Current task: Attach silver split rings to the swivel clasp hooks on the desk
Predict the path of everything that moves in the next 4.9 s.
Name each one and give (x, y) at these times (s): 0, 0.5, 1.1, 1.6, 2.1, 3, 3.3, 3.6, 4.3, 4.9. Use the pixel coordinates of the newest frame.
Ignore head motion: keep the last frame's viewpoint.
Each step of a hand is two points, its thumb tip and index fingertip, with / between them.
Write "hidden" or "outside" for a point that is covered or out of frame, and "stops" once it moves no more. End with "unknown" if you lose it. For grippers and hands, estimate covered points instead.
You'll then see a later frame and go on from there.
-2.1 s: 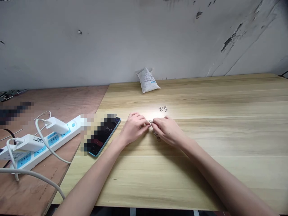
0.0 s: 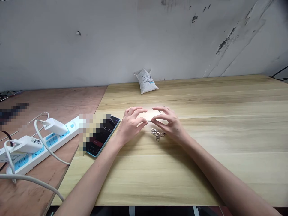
silver swivel clasp hook: (151, 121) (152, 120) (151, 120) (149, 121) (151, 121) (151, 123) (152, 123) (153, 121) (164, 115) (163, 114)
left hand: (146, 121)/(146, 123) (147, 121)/(147, 123) (146, 120)/(146, 122) (147, 118)/(147, 120) (148, 122)/(148, 121) (149, 123)/(148, 124) (147, 122)/(147, 123) (145, 121)/(146, 124) (133, 120)/(131, 122) (138, 119)/(139, 120)
right hand: (155, 120)/(152, 121) (155, 119)/(152, 120) (154, 119)/(152, 121) (152, 122)/(149, 124) (153, 121)/(151, 122) (153, 123)/(152, 124) (154, 124)/(153, 127) (155, 121)/(154, 125) (166, 115)/(164, 115) (171, 121)/(175, 125)

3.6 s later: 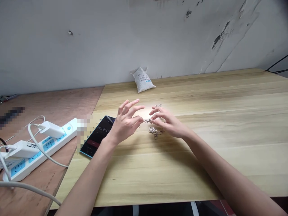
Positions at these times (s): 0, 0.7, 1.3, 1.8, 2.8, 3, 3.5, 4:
silver swivel clasp hook: (149, 121) (161, 113) (160, 112) (160, 112) (160, 112) hidden hidden hidden
silver swivel clasp hook: hidden hidden (167, 123) (167, 122) (160, 120) (158, 121) (156, 121) (156, 121)
left hand: (142, 120)/(143, 123) (131, 120)/(129, 122) (136, 118)/(136, 120) (139, 120)/(138, 122) (139, 119)/(141, 117) (139, 119)/(141, 119) (140, 119)/(140, 120) (140, 120)/(141, 122)
right hand: (152, 120)/(151, 124) (163, 113)/(161, 113) (168, 119)/(172, 122) (171, 121)/(171, 124) (163, 118)/(161, 120) (160, 119)/(159, 120) (156, 121)/(159, 120) (160, 120)/(162, 126)

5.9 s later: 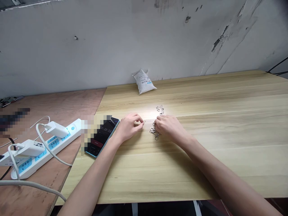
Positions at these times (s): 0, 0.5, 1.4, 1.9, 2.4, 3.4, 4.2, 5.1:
silver swivel clasp hook: (154, 124) (148, 122) (141, 125) (145, 128) (146, 129) (146, 125) (147, 120) (154, 118)
silver split ring: (144, 122) (144, 123) (137, 117) (140, 120) (143, 122) (145, 126) (145, 120) hidden
left hand: (143, 123)/(143, 125) (143, 124)/(142, 126) (136, 118)/(136, 120) (139, 121)/(139, 122) (141, 125)/(141, 126) (144, 126)/(143, 128) (146, 122)/(145, 121) (134, 118)/(133, 118)
right hand: (158, 123)/(160, 127) (150, 122)/(149, 124) (147, 126)/(144, 123) (147, 124)/(150, 128) (147, 129)/(151, 132) (148, 124)/(149, 126) (147, 123)/(145, 124) (156, 114)/(155, 117)

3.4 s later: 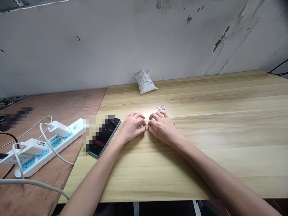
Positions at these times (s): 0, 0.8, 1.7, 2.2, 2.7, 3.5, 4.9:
silver swivel clasp hook: (148, 125) (148, 121) (155, 118) (159, 119) hidden hidden hidden
silver swivel clasp hook: hidden hidden hidden (157, 129) (154, 126) (147, 121) (148, 118)
silver split ring: hidden hidden hidden hidden (140, 118) (145, 120) (148, 121)
left hand: (145, 126)/(145, 128) (147, 122)/(146, 121) (135, 118)/(135, 118) (135, 117)/(137, 120) (140, 118)/(142, 116) (142, 119)/(143, 120) (148, 122)/(147, 122)
right hand: (149, 124)/(150, 126) (148, 123)/(146, 124) (157, 114)/(156, 117) (160, 126)/(161, 130) (156, 124)/(156, 127) (148, 124)/(149, 125) (149, 120)/(149, 121)

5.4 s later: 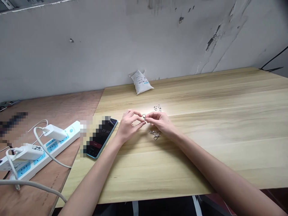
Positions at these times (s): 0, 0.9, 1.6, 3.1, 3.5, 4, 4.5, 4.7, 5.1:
silver swivel clasp hook: (144, 117) (145, 116) (146, 114) (143, 118) (143, 120) (148, 116) (151, 112) stops
left hand: (145, 122)/(145, 122) (146, 121)/(145, 122) (148, 121)/(146, 122) (143, 120)/(141, 120) (143, 120)/(142, 122) (139, 120)/(139, 119) (137, 125)/(136, 126) stops
right hand: (145, 118)/(145, 120) (146, 117)/(146, 119) (146, 117)/(146, 117) (143, 121)/(141, 123) (144, 121)/(144, 127) (148, 117)/(149, 121) (158, 120)/(159, 124) (167, 126)/(167, 128) (166, 129)/(167, 131)

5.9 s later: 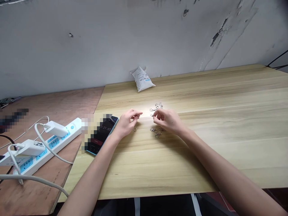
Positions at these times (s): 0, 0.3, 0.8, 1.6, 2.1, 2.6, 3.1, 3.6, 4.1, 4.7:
silver swivel clasp hook: (153, 116) (153, 117) (151, 118) (149, 116) (147, 116) (146, 117) (147, 115) (146, 115) (146, 117) (145, 114)
left hand: (139, 117)/(144, 114) (142, 116)/(144, 114) (141, 116)/(145, 115) (143, 116)/(143, 117) (141, 115)/(142, 116) (142, 115)/(142, 117) (144, 117)/(144, 118) (143, 117)/(141, 118) (142, 115)/(144, 118) (145, 117)/(148, 122)
right hand: (155, 118)/(155, 120) (155, 119)/(154, 120) (153, 121)/(153, 122) (152, 119)/(152, 120) (149, 119)/(150, 120) (150, 118)/(149, 120) (150, 116)/(149, 119) (149, 117)/(150, 120) (148, 117)/(149, 121) (146, 116)/(145, 119)

